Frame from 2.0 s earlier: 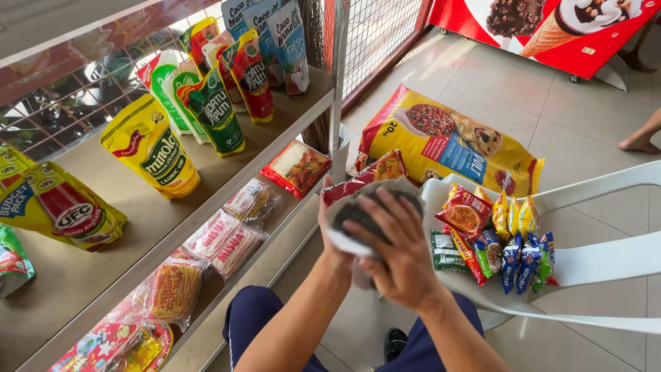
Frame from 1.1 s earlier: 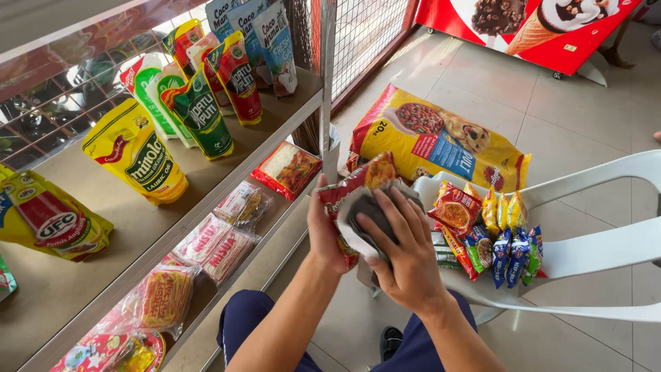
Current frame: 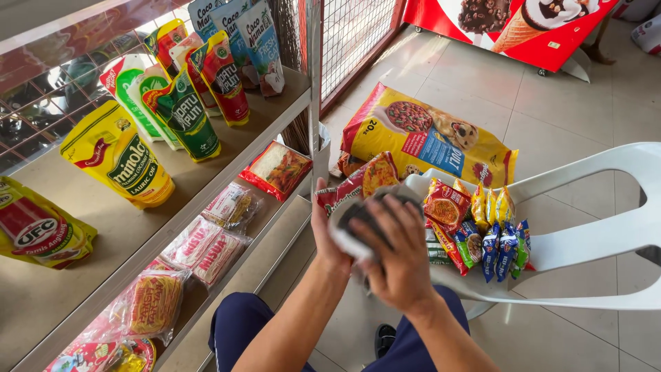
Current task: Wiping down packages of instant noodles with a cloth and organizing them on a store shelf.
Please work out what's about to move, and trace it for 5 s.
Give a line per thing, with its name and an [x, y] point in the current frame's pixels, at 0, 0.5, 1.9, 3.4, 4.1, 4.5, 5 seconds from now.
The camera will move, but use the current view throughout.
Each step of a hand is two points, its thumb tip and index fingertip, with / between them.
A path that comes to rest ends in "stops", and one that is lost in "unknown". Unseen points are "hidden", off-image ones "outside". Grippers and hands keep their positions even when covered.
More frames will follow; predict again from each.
red and yellow Quickchow noodle pack: [357, 192] [360, 216] [355, 215] [361, 230] [365, 207] [380, 196] [365, 195]
gray and white cloth: [367, 225] [381, 221] [378, 217] [386, 223] [361, 245] [376, 231] [356, 236]
left hand: [315, 191]/[364, 195] [320, 190]/[372, 172] [315, 186]/[369, 181] [326, 196]/[383, 196] [322, 192]/[376, 187] [334, 194]/[383, 197] [316, 196]/[366, 195]
right hand: [361, 252]/[356, 219] [387, 232]/[379, 201] [382, 219]/[379, 191] [391, 212]/[389, 184] [340, 282]/[327, 249] [357, 253]/[348, 221] [335, 261]/[319, 232]

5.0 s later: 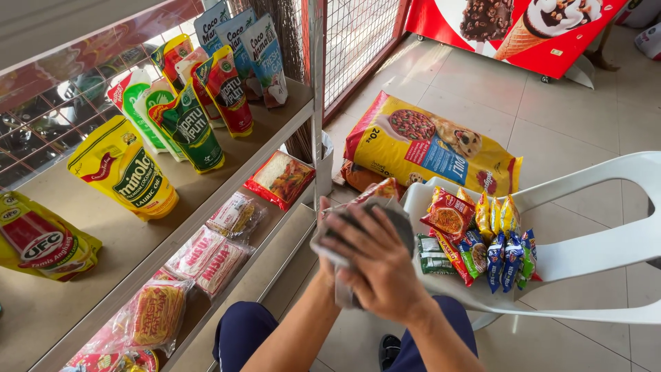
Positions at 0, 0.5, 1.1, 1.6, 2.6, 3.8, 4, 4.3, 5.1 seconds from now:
red and yellow Quickchow noodle pack: [368, 202] [363, 203] [357, 207] [351, 204] [351, 218] [363, 236] [359, 198] [356, 228] [359, 229]
gray and white cloth: [358, 243] [355, 247] [364, 245] [363, 246] [360, 263] [386, 232] [367, 241] [383, 227] [371, 250]
left hand: [319, 203]/[369, 202] [328, 215]/[352, 203] [314, 208]/[363, 206] [308, 202]/[356, 193] [304, 213]/[354, 212] [332, 203]/[383, 201] [317, 198]/[353, 198] [324, 197]/[375, 188] [347, 212]/[383, 204]
right hand: [337, 267]/[322, 238] [331, 272]/[316, 240] [347, 273]/[334, 241] [354, 262]/[340, 234] [341, 285]/[326, 259] [387, 204]/[384, 181] [340, 260]/[328, 230] [374, 204]/[368, 178] [382, 237]/[365, 205]

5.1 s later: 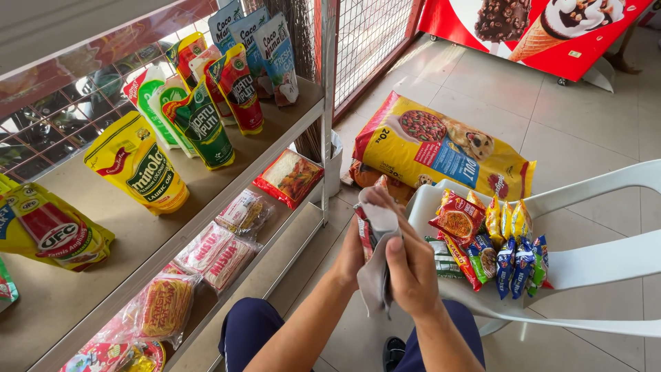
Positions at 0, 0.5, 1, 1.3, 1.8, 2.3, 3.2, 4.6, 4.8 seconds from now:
red and yellow Quickchow noodle pack: [367, 227] [383, 239] [376, 242] [398, 254] [392, 235] [378, 214] [365, 197] [368, 210] [366, 187]
gray and white cloth: [379, 248] [397, 230] [393, 232] [402, 205] [455, 216] [408, 222] [376, 229] [388, 207] [360, 233]
left hand: [355, 211]/[392, 203] [366, 209]/[400, 210] [358, 213]/[396, 212] [392, 223]/[390, 227] [364, 216]/[367, 216] [374, 229]/[381, 201] [338, 211]/[368, 202] [352, 194]/[389, 186] [340, 196]/[365, 190]
right hand: [391, 235]/[374, 203] [403, 211]/[383, 218] [399, 213]/[388, 196] [422, 211]/[399, 222] [497, 216]/[473, 201] [418, 215]/[411, 189] [360, 251]/[353, 218] [388, 202]/[391, 170] [348, 250]/[341, 216]

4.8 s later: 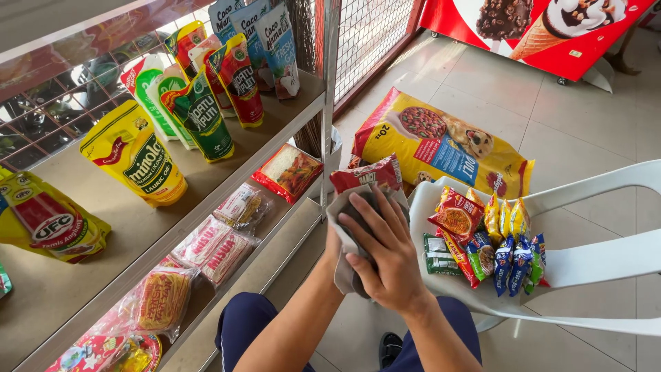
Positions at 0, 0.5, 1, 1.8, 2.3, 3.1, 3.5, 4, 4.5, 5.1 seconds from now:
red and yellow Quickchow noodle pack: [367, 186] [369, 185] [374, 187] [364, 211] [359, 208] [358, 214] [360, 192] [358, 215] [367, 212] [390, 225]
gray and white cloth: [362, 232] [363, 230] [367, 230] [386, 211] [378, 215] [392, 216] [370, 218] [379, 223] [380, 253] [439, 261]
left hand: [340, 195]/[365, 189] [341, 194]/[375, 191] [341, 202]/[372, 196] [349, 194]/[384, 185] [348, 195]/[385, 190] [333, 197]/[371, 187] [334, 200]/[369, 189] [340, 200]/[376, 193] [355, 215]/[382, 207] [401, 224]/[359, 198]
right hand: [349, 249]/[343, 216] [355, 251]/[346, 214] [354, 251]/[345, 216] [389, 197]/[388, 169] [381, 208]/[380, 178] [396, 199]/[401, 175] [352, 225]/[350, 195] [384, 210]/[384, 180] [389, 250]/[379, 212] [460, 227]/[421, 217]

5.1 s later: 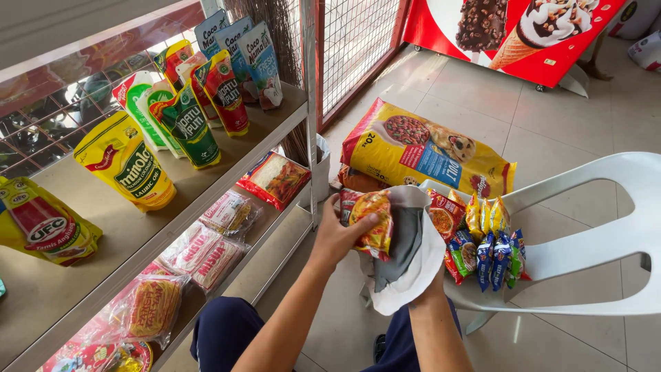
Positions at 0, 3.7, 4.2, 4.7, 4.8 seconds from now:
red and yellow Quickchow noodle pack: [367, 220] outside outside hidden hidden
gray and white cloth: [406, 248] hidden hidden [312, 298] [307, 295]
left hand: [375, 217]/[338, 196] outside outside [326, 28]/outside [381, 144]/[366, 113]

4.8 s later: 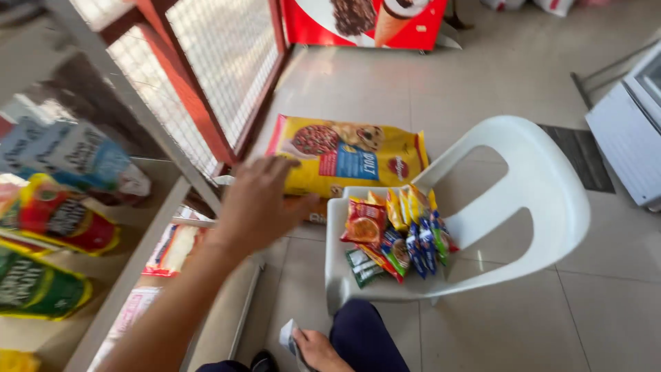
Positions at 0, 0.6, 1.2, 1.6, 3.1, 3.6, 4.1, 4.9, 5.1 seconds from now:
gray and white cloth: [291, 339] [301, 338] [311, 338] outside outside outside outside [240, 369] [261, 337]
red Lucky Me noodle pack: [364, 222] [382, 228] [414, 246] [393, 267] [268, 295] [261, 312] [276, 300] [242, 321] [249, 344]
left hand: [313, 199]/[294, 167] [375, 235]/[366, 238] [405, 240]/[406, 236] [362, 259]/[379, 249] [233, 307]/[257, 299] [225, 311]/[265, 299] [235, 303]/[281, 288] [212, 321]/[260, 292] [231, 319]/[278, 288]

